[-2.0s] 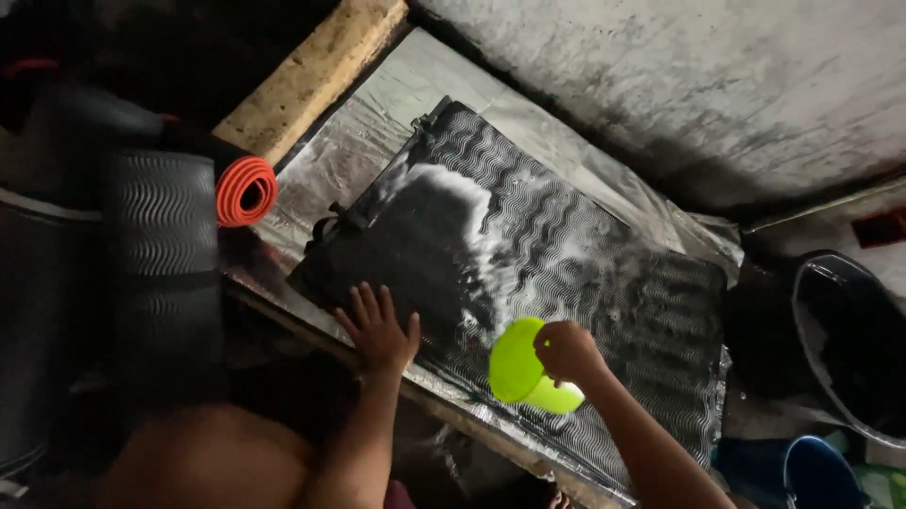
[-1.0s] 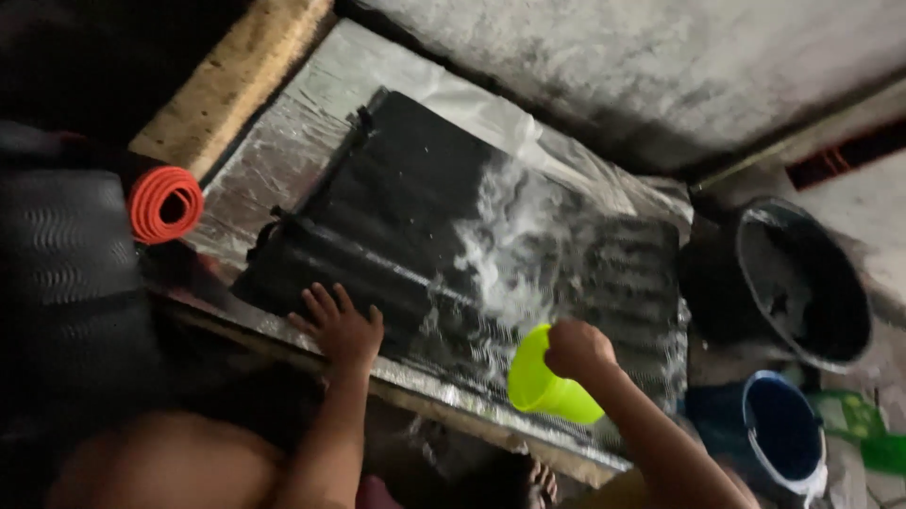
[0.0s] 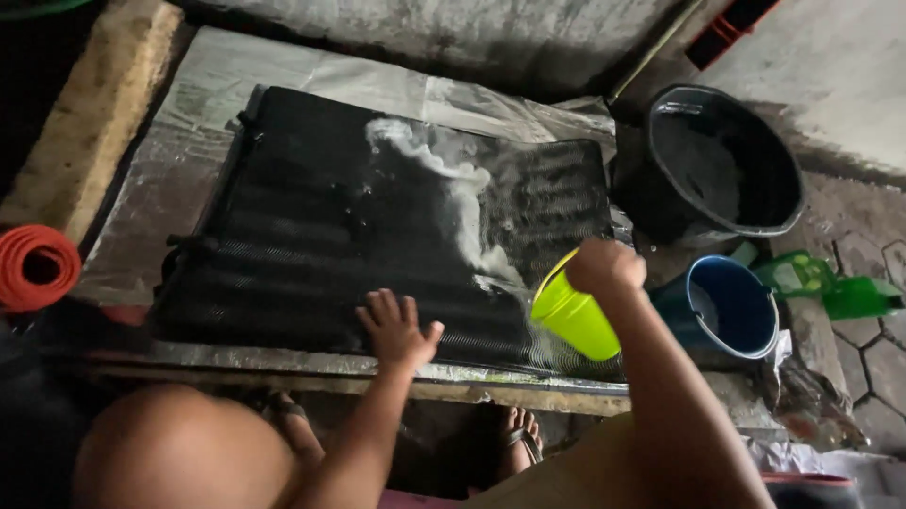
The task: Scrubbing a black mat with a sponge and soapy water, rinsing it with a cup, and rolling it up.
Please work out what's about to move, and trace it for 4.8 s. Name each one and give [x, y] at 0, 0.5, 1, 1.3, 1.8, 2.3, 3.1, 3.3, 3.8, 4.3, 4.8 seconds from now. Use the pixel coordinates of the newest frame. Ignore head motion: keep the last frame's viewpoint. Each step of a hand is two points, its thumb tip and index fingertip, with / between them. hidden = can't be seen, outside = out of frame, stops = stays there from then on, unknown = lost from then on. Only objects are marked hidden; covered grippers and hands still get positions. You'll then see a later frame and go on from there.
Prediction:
lime green plastic cup: [575, 311] [758, 188] [709, 191] [692, 168] [757, 187] [659, 350] [668, 337] [680, 342] [653, 292] [641, 337] [575, 285]
left hand: [437, 325]/[406, 300] [498, 339]/[482, 303] [498, 339]/[485, 303] [499, 338]/[483, 303] [498, 342]/[484, 307] [564, 381]/[568, 340] [514, 379]/[510, 338] [509, 382]/[507, 339] [505, 383]/[504, 342] [434, 325]/[410, 305] [447, 353]/[414, 307]
right hand: [581, 266]/[592, 270] [787, 223]/[834, 195] [718, 197]/[721, 189] [704, 199]/[709, 187] [768, 250]/[779, 240] [698, 366]/[713, 347] [709, 337]/[706, 315] [722, 352]/[723, 325] [697, 307]/[697, 298] [649, 306]/[650, 296] [613, 276]/[611, 253]

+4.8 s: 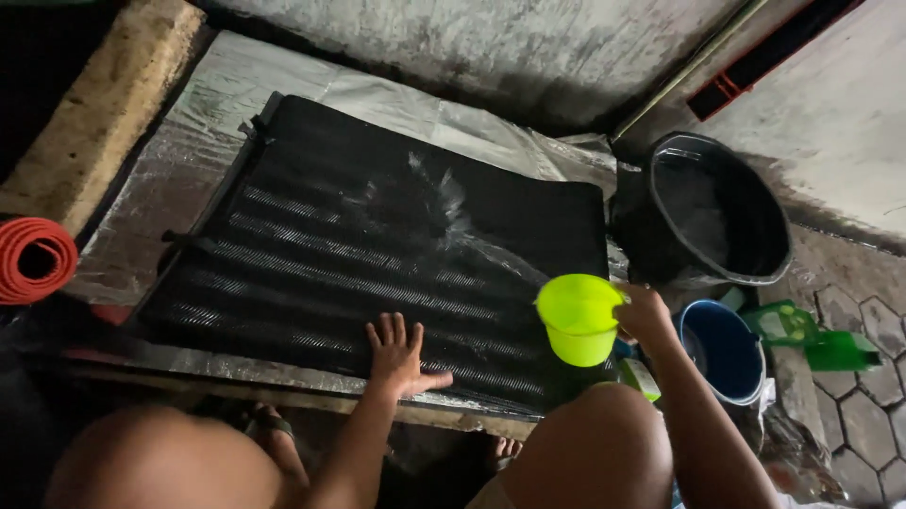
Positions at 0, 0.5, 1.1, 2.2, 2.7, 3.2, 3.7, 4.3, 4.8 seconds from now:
lime green plastic cup: [579, 318] [602, 358] [692, 365] [593, 349] [606, 359] stops
black ribbed mat: [396, 262] [400, 257] [409, 249] [464, 146] [469, 177] [447, 244] [497, 232] [464, 220] [442, 259]
left hand: [448, 376]/[417, 326] [429, 372]/[436, 353] [393, 320]/[399, 312] [522, 110]/[500, 94] [500, 161]/[487, 126] [459, 284]/[460, 285] [456, 356]/[446, 311] [409, 263]/[422, 253] [384, 163]/[398, 140]
right hand: [615, 312]/[614, 289] [601, 341]/[597, 322] [719, 388]/[748, 370] [616, 358]/[646, 358] [663, 205]/[650, 217] [517, 218]/[556, 196] [571, 265]/[598, 256] [550, 288]/[569, 292] [505, 353]/[513, 335]

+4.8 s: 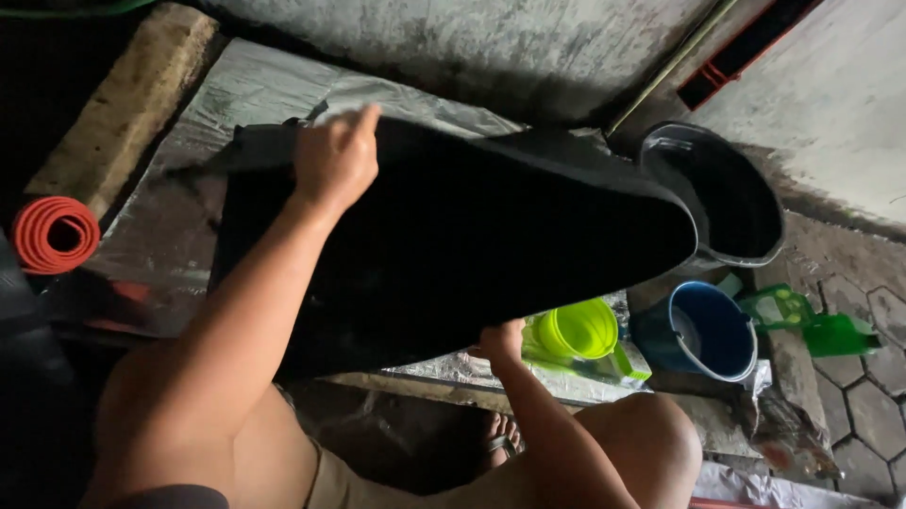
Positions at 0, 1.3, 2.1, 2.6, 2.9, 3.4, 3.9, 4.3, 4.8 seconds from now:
lime green plastic cup: [578, 329] [691, 331] [669, 213] [724, 166] [653, 228] [491, 261] [494, 296] [460, 341] [506, 333]
black ribbed mat: [432, 240] [417, 222] [429, 226] [427, 228] [415, 229] [400, 225] [402, 221] [401, 218] [397, 215]
left hand: [363, 135]/[375, 114] [427, 340]/[447, 301] [443, 354]/[450, 322] [443, 347]/[451, 319] [420, 342]/[405, 311] [395, 283]/[391, 293] [410, 255]/[395, 252] [406, 221]/[391, 215] [399, 222]/[383, 220]
right hand: [491, 327]/[499, 311] [722, 339]/[719, 337] [684, 231]/[685, 223] [733, 209]/[748, 189] [673, 273]/[681, 255] [528, 272]/[538, 234] [530, 299]/[534, 269] [500, 340]/[504, 315] [536, 346]/[539, 328]

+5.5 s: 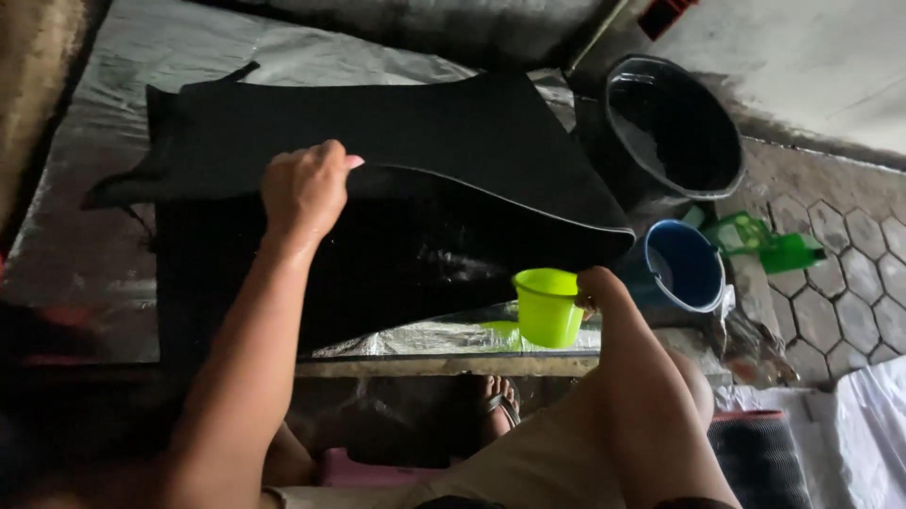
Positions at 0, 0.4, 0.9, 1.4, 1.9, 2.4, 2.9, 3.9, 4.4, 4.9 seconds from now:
lime green plastic cup: [548, 307] [529, 311] [541, 287] [566, 308] [597, 234] [637, 279] [585, 272] [588, 279] stops
black ribbed mat: [375, 191] [382, 188] [378, 189] [367, 206] [368, 204] [420, 133] [447, 44] [418, 87] [460, 168] [484, 192]
left hand: [360, 162]/[332, 171] [362, 182]/[336, 190] [362, 192]/[336, 200] [419, 331]/[414, 285] [420, 304]/[422, 287] [424, 159]/[428, 158] outside [395, 30]/[408, 28] [286, 246]/[312, 200] [359, 257]/[355, 270]
right hand: [576, 308]/[581, 301] [563, 305]/[568, 303] [579, 301]/[579, 297] [589, 272]/[591, 278] [617, 221]/[625, 224] [661, 301]/[684, 282] [603, 289]/[619, 279] [715, 53]/[702, 55] [616, 126]/[668, 79] [572, 128]/[568, 56]

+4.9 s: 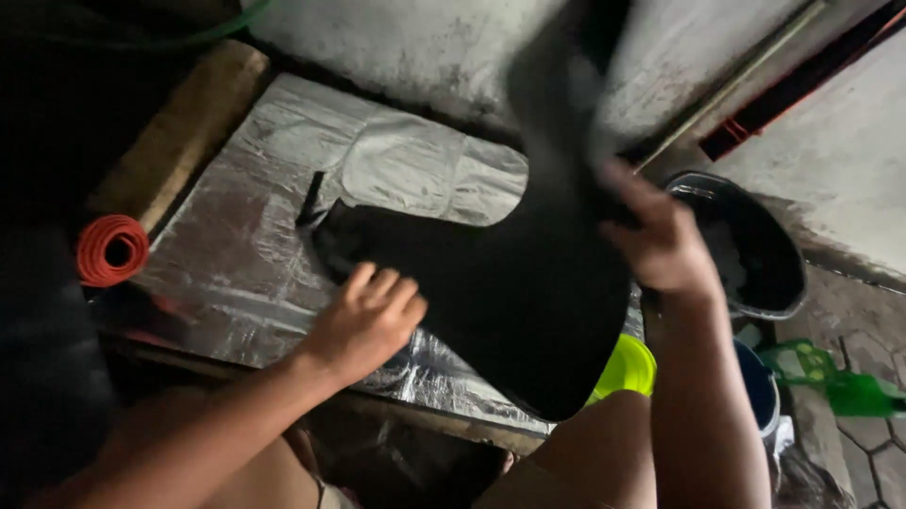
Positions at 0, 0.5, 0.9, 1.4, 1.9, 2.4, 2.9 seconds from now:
black ribbed mat: [524, 269] [483, 264] [510, 221] [595, 185] [549, 231] [633, 315] outside
left hand: [411, 303]/[405, 313] [427, 258]/[421, 270] [477, 217]/[465, 242] [466, 274]/[464, 292] [446, 287]/[453, 288] [537, 271]/[528, 250] outside
right hand: [608, 229]/[609, 174] [538, 309]/[505, 279] [533, 313]/[544, 265] [701, 245]/[726, 226] [645, 309]/[652, 276] [764, 367]/[774, 341] outside

